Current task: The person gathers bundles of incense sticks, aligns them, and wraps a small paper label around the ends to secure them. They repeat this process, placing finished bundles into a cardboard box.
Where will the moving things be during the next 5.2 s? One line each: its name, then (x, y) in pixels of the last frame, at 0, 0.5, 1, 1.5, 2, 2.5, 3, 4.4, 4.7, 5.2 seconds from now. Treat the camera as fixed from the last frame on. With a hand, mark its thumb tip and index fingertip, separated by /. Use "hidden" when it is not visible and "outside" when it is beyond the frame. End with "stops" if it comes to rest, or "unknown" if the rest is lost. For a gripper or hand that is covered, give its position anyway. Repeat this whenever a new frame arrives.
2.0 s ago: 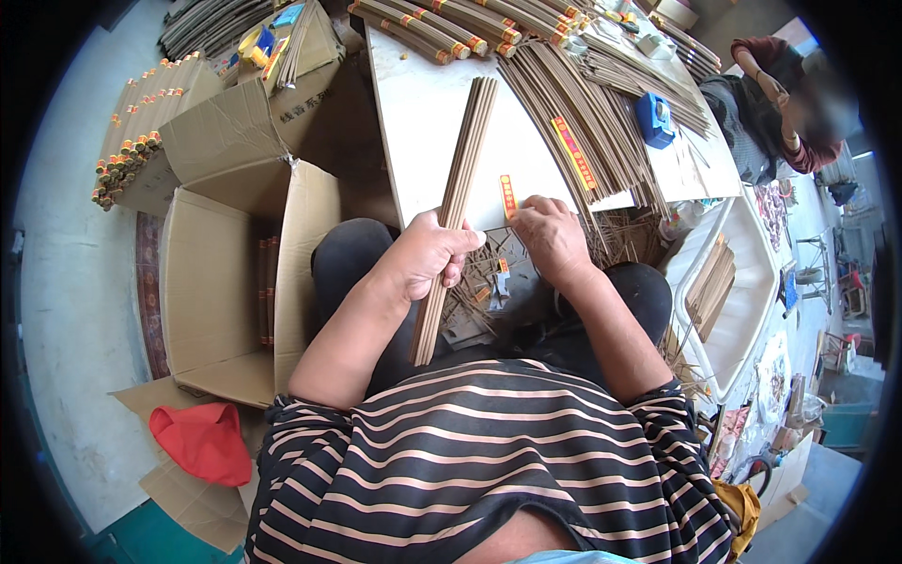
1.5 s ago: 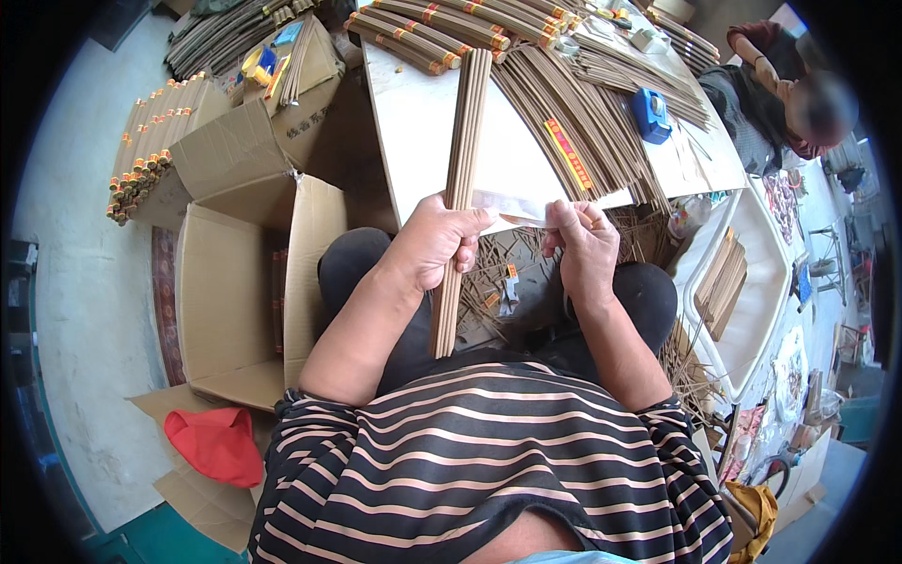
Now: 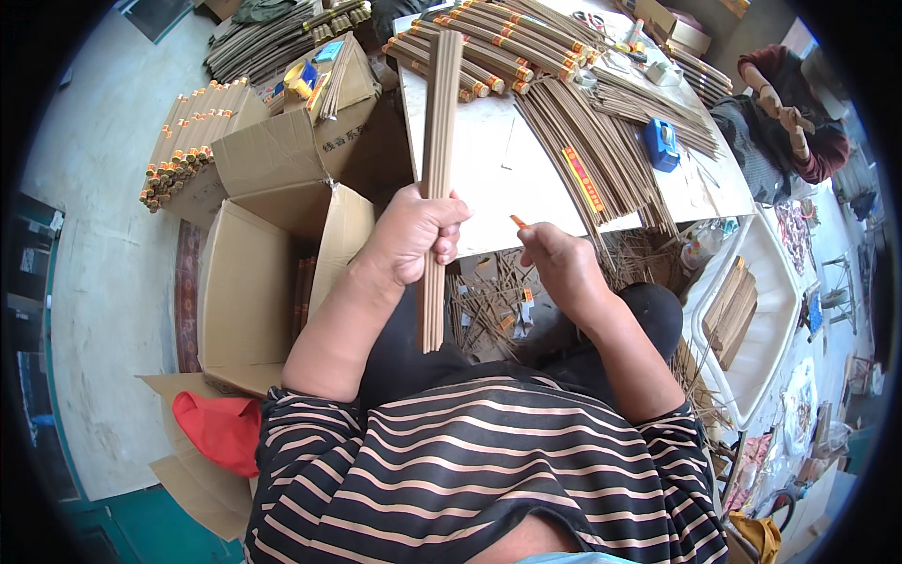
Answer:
bundle of brown incense sticks: (437, 190) (467, 209) (496, 239) (502, 297) (520, 315) (524, 316) (522, 311) (515, 300) (519, 304) (532, 316)
red and yellow paper label: (519, 223) (509, 282) (502, 295) (495, 309) (513, 327) (520, 326) (517, 325) (509, 309) (509, 313) (518, 325)
left hand: (473, 211)/(466, 208) (491, 249)/(482, 247) (512, 277)/(502, 273) (508, 338)/(504, 319) (516, 343)/(514, 336) (504, 319)/(518, 341) (500, 313)/(513, 347) (497, 310)/(512, 331) (499, 314)/(518, 340) (506, 313)/(526, 348)
right hand: (520, 238)/(523, 236) (517, 292)/(513, 313) (500, 303)/(503, 283) (498, 312)/(506, 336) (515, 326)/(521, 349) (515, 334)/(525, 348) (518, 331)/(522, 343) (510, 323)/(508, 326) (515, 327)/(502, 319) (526, 340)/(509, 313)

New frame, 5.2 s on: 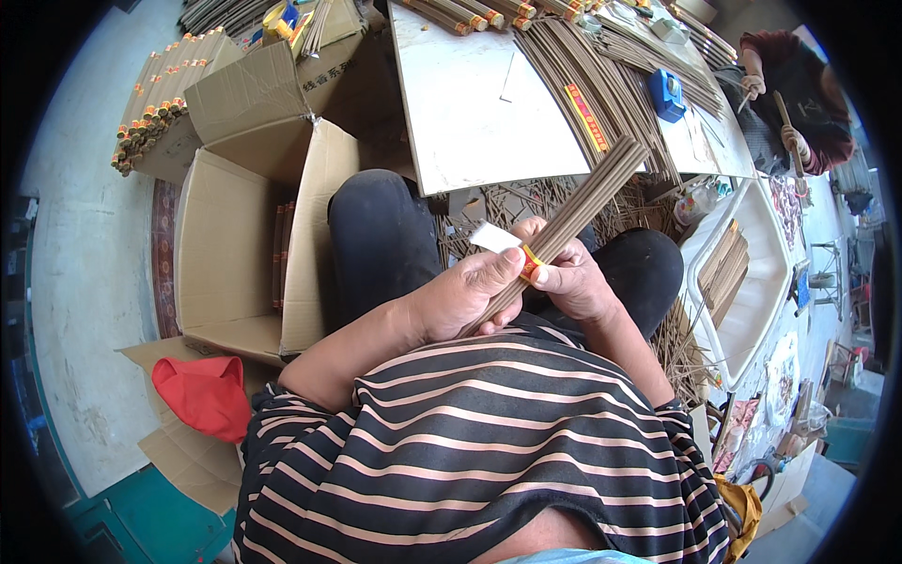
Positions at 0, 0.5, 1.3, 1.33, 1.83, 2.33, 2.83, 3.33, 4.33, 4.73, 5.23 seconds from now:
bundle of brown incense sticks: (541, 250) (537, 243) (533, 240) (532, 241) (530, 240) (530, 242) (529, 241) (526, 238) (517, 224) stops
red and yellow paper label: (526, 259) (509, 238) (505, 241) (506, 242) (507, 239) (509, 247) (507, 251) (509, 254) (508, 237) stops
left hand: (513, 245)/(533, 285) (507, 241)/(531, 270) (511, 258)/(525, 249) (512, 258)/(525, 244) (509, 252)/(520, 255) (514, 271)/(524, 244) (512, 271)/(517, 237) (507, 280)/(514, 236) (502, 268)/(503, 212) (507, 268)/(505, 222) (512, 248)/(522, 255)
right hand: (536, 275)/(514, 247) (521, 257)/(517, 235) (520, 244)/(524, 232) (520, 244)/(523, 232) (519, 242)/(525, 230) (518, 243)/(523, 232) (519, 236)/(522, 236) (521, 227)/(528, 238) (511, 238)/(516, 223) (516, 245)/(518, 214) (521, 252)/(518, 215)

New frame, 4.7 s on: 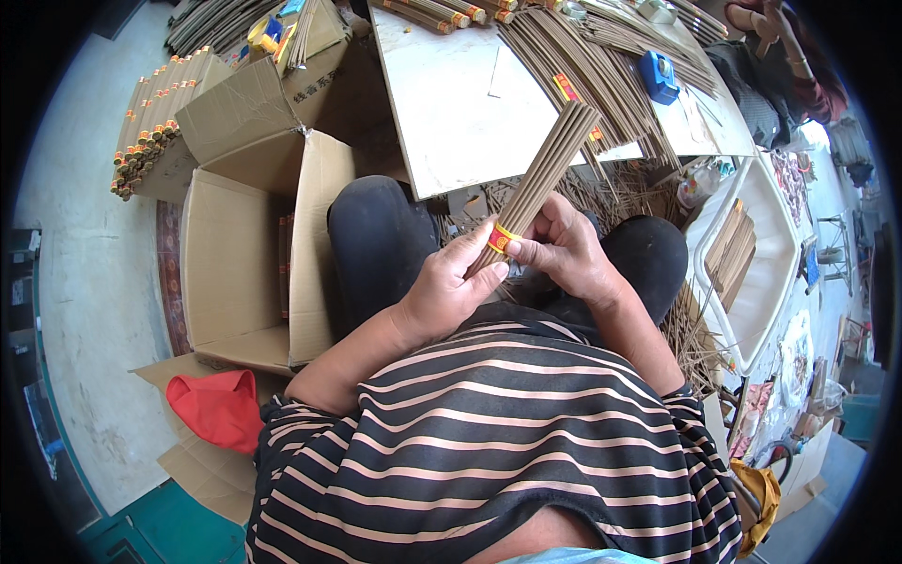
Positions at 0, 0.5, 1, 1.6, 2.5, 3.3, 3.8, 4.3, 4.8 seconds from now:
bundle of brown incense sticks: (510, 223) (513, 225) (522, 229) (550, 211) (550, 107) stops
red and yellow paper label: (500, 240) (503, 241) (512, 245) (514, 247) (545, 119) stops
left hand: (504, 268)/(499, 221) (507, 247)/(519, 253) (509, 246)/(521, 254) (517, 252)/(518, 252) (546, 114)/(555, 132) (541, 108)/(555, 127) (544, 110)/(554, 132) (546, 114)/(555, 133) (539, 105)/(554, 127)
right hand: (511, 243)/(511, 212) (516, 251)/(512, 213) (544, 195)/(523, 160) (558, 162)/(561, 181) (682, 105)/(683, 94) (669, 93)/(672, 98) (670, 109)/(672, 114) (670, 112)/(670, 117) (675, 101)/(676, 106)

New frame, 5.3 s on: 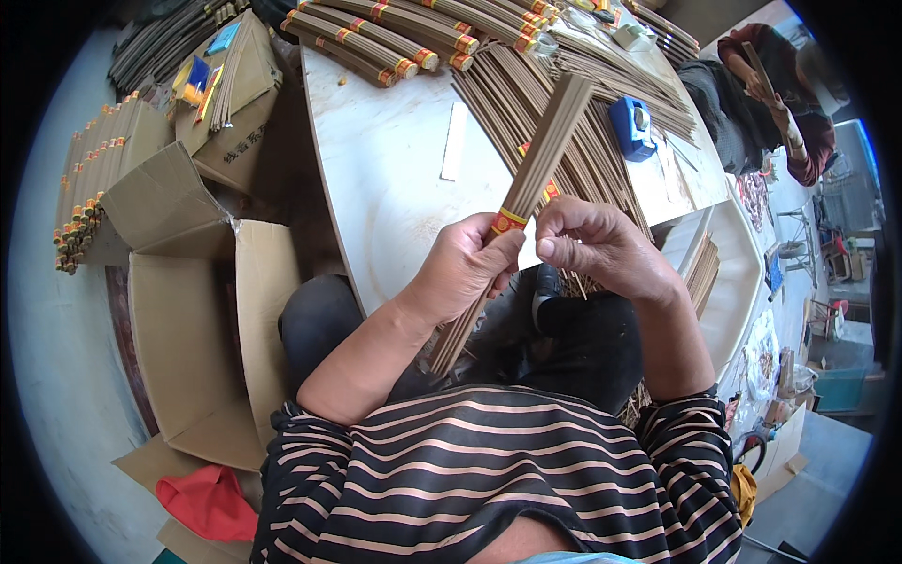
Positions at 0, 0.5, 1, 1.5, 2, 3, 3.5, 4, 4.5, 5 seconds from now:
bundle of brown incense sticks: (510, 221) (509, 227) (510, 226) (510, 227) (509, 225) (520, 229) (503, 224) (470, 162) (495, 167) (497, 362)
red and yellow paper label: (509, 223) (509, 226) (509, 225) (509, 226) (510, 223) (516, 240) (499, 232) (460, 212) hidden hidden
small piece of clear tape: (537, 237) (517, 230) (515, 228) (514, 229) hidden hidden hidden hidden hidden hidden
left hand: (523, 233)/(525, 238) (527, 242)/(525, 238) (524, 242)/(521, 234) (521, 242)/(519, 234) (516, 229)/(527, 242) (494, 213)/(529, 190) (474, 206)/(529, 204) (497, 231)/(483, 183) (555, 186)/(515, 152) (625, 302)/(575, 264)
right hand: (543, 251)/(544, 255) (521, 238)/(525, 238) (520, 234)/(533, 234) (522, 231)/(543, 233) (516, 233)/(540, 235) (525, 245)/(511, 219) (516, 231)/(502, 219) (546, 199)/(533, 204) (437, 255)/(450, 169) (445, 366)/(464, 348)

